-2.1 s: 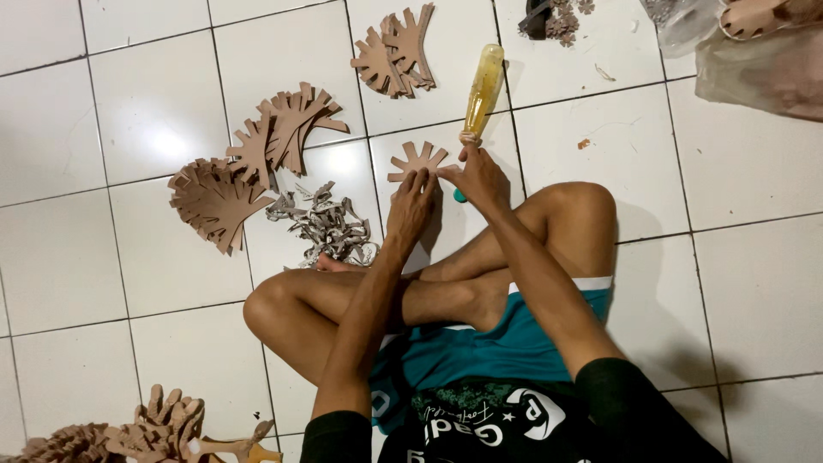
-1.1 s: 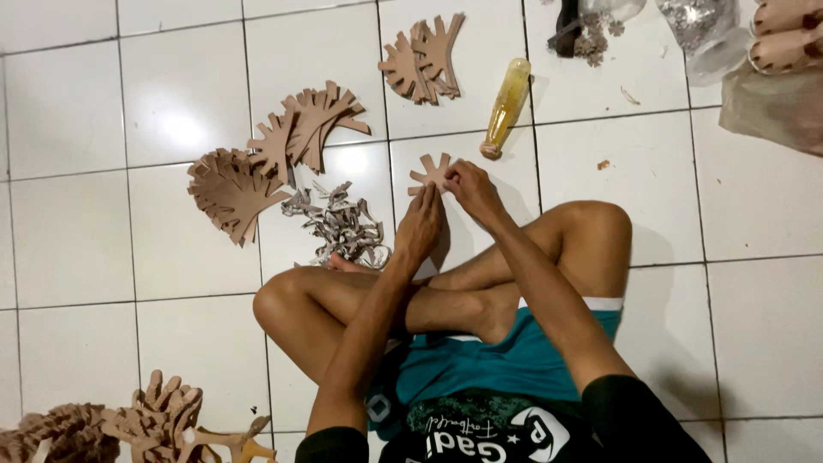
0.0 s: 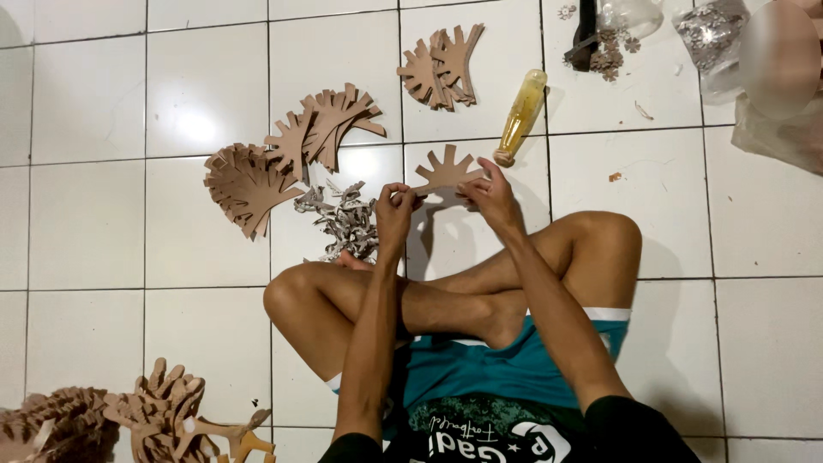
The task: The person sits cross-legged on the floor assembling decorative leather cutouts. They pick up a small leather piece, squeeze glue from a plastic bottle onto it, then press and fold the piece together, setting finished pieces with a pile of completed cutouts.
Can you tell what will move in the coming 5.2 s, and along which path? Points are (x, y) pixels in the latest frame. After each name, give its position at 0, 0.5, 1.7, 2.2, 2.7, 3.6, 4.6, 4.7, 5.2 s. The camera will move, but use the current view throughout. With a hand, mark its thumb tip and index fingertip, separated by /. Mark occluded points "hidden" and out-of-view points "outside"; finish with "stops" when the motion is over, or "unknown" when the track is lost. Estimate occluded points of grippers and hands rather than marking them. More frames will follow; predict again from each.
fan-shaped tan leather cutout: (447, 172) (452, 176) (428, 179) (417, 180) (436, 74) stops
left hand: (412, 188)/(410, 187) (413, 198)/(410, 192) (426, 197)/(431, 196) (422, 198)/(424, 196) (462, 171)/(468, 168) (461, 196)/(480, 199) (427, 193)/(451, 194) (426, 187)/(448, 196) (438, 178)/(463, 193)
right hand: (461, 183)/(478, 159) (466, 189)/(478, 170) (455, 194)/(461, 178) (455, 199)/(462, 182) (498, 185)/(478, 178) (503, 220)/(475, 201) (445, 229)/(440, 194) (444, 234)/(436, 198) (452, 234)/(447, 193)

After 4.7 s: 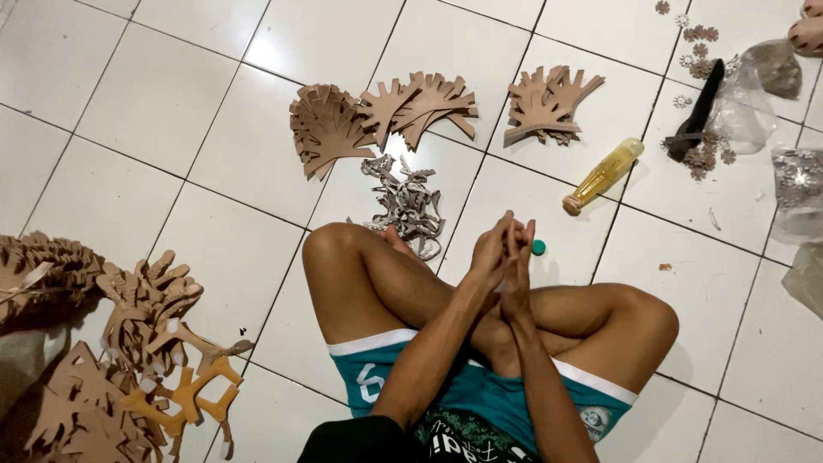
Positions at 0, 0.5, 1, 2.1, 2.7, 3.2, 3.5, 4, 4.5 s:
thin grey leather strip: hidden hidden hidden hidden (421, 167) (472, 205) (463, 206) (487, 238) (490, 250)
left hand: (509, 207)/(521, 224) (523, 203)/(537, 227) (545, 218)/(558, 219) (432, 173)/(425, 172) (426, 173)/(421, 173) (470, 219)/(467, 213) (468, 216)/(465, 208) (478, 232)/(468, 225) (485, 222)/(481, 211)
right hand: (518, 256)/(516, 220) (524, 259)/(528, 220) (549, 256)/(550, 223) (513, 244)/(508, 239) (525, 235)/(507, 247) (501, 412)/(504, 389) (484, 408)/(489, 393) (493, 257)/(503, 240) (502, 275)/(494, 279)

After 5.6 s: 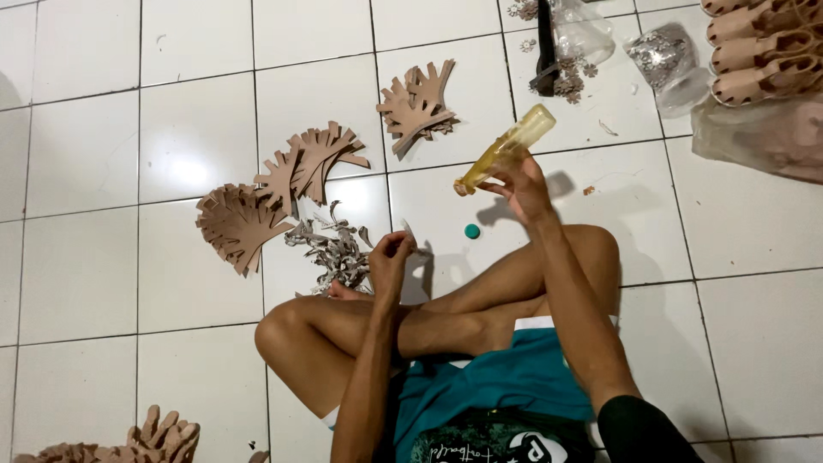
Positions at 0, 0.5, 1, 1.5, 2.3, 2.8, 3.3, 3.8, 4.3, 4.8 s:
plastic bottle of yellow glue: (505, 149) (558, 173) (539, 214) (542, 203) (522, 194) (522, 204) (526, 200) (518, 202) (514, 213) (512, 207)
thin grey leather strip: (410, 237) (441, 240) (451, 256) (447, 255) (448, 254) (436, 239) (432, 233) (420, 223) (417, 228) (417, 230)
left hand: (410, 241)/(407, 236) (437, 239)/(436, 228) (453, 257)/(449, 236) (444, 258)/(440, 239) (440, 258)/(440, 243) (426, 241)/(428, 234) (425, 239)/(427, 233) (413, 230)/(417, 221) (406, 229)/(415, 226) (413, 236)/(419, 228)
right hand: (495, 163)/(496, 145) (566, 170)/(546, 164) (520, 235)/(527, 201) (527, 218)/(524, 193) (502, 203)/(504, 183) (501, 217)/(502, 195) (498, 217)/(501, 195) (493, 220)/(493, 200) (483, 230)/(487, 210) (477, 226)/(479, 204)

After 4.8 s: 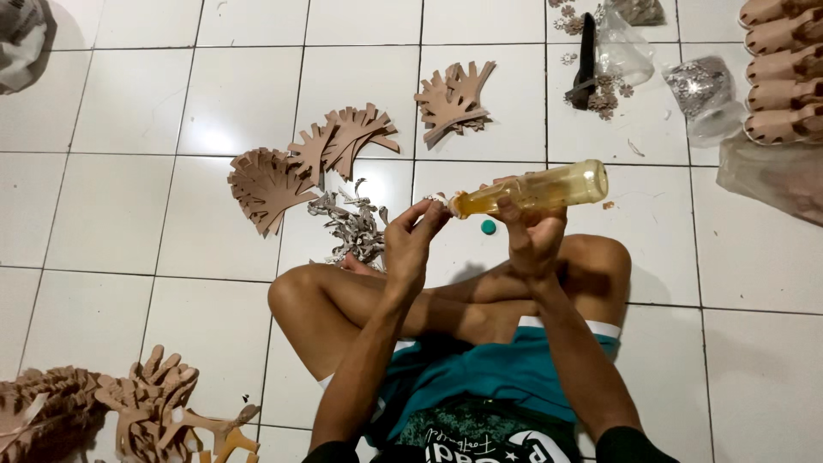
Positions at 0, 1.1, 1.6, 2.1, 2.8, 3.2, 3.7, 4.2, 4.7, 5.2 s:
plastic bottle of yellow glue: (532, 192) (533, 192) (529, 193) (537, 199) (522, 198) (538, 194) (542, 194) (533, 190) (554, 181) (567, 190)
left hand: (435, 206)/(441, 202) (429, 205)/(435, 200) (434, 212)/(439, 205) (428, 208)/(432, 203) (419, 203)/(425, 201) (414, 200)/(421, 197) (401, 197)/(412, 195) (407, 196)/(415, 194) (421, 197)/(427, 196) (433, 201)/(439, 196)
right hand: (499, 199)/(503, 181) (507, 196)/(521, 177) (500, 198)/(504, 182) (506, 204)/(510, 188) (492, 205)/(502, 188) (508, 201)/(516, 185) (512, 202)/(521, 184) (509, 197)/(512, 183) (539, 173)/(563, 183) (445, 208)/(452, 197)

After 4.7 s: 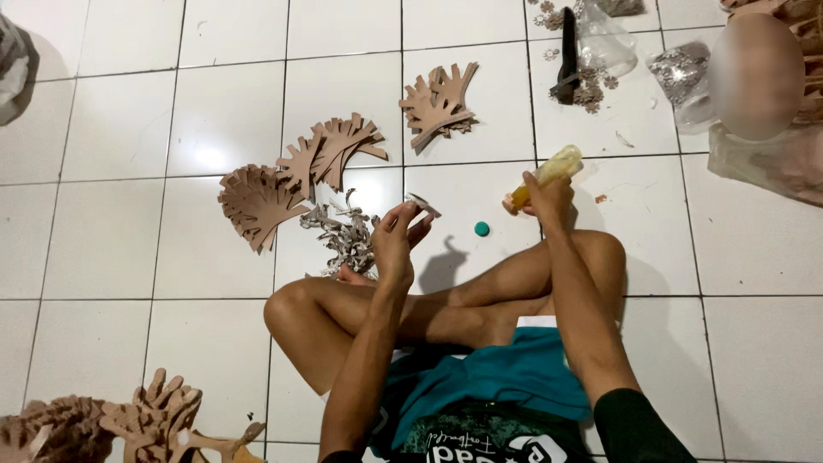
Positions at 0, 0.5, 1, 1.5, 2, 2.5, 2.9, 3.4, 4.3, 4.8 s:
fan-shaped tan leather cutout: (301, 162) (301, 162) (301, 162) (301, 162) (290, 152) (427, 190) stops
thin grey leather strip: (426, 206) (431, 201) (422, 210) (419, 192) (424, 187) (460, 197) (443, 203) (434, 191) (434, 203) (431, 205)
left hand: (408, 206)/(415, 205) (421, 209)/(428, 203) (404, 212)/(420, 219) (331, 196)/(318, 197) (282, 168)/(281, 169) (400, 208)/(388, 196) (442, 218)/(434, 207) (420, 201)/(414, 203) stops
right hand: (527, 173)/(552, 181) (433, 216)/(438, 204) (430, 207)/(437, 202) (437, 184)/(446, 186) (440, 178)/(450, 178) (475, 194)/(483, 196) (456, 199)/(463, 201) (453, 188)/(459, 192) (448, 200)/(457, 203) (443, 203)/(448, 202)

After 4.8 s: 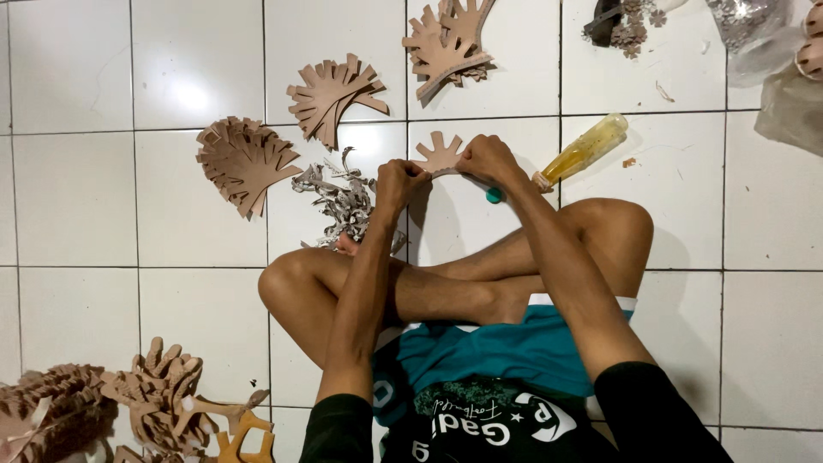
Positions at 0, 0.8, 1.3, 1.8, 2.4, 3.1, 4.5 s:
thin grey leather strip: (444, 172) (445, 171) (434, 178) (432, 178) (454, 171) (472, 169) (466, 169)
left hand: (429, 173)/(422, 173) (434, 172)/(428, 172) (406, 175)/(404, 174) (422, 185)/(415, 187) (418, 183)/(407, 171) (456, 194)/(460, 167) (460, 189)/(458, 166)
right hand: (458, 169)/(463, 168) (458, 160)/(461, 152) (445, 172)/(449, 167) (436, 177)/(448, 167) (493, 153)/(490, 147) (489, 170)/(495, 169) (471, 167)/(476, 162)

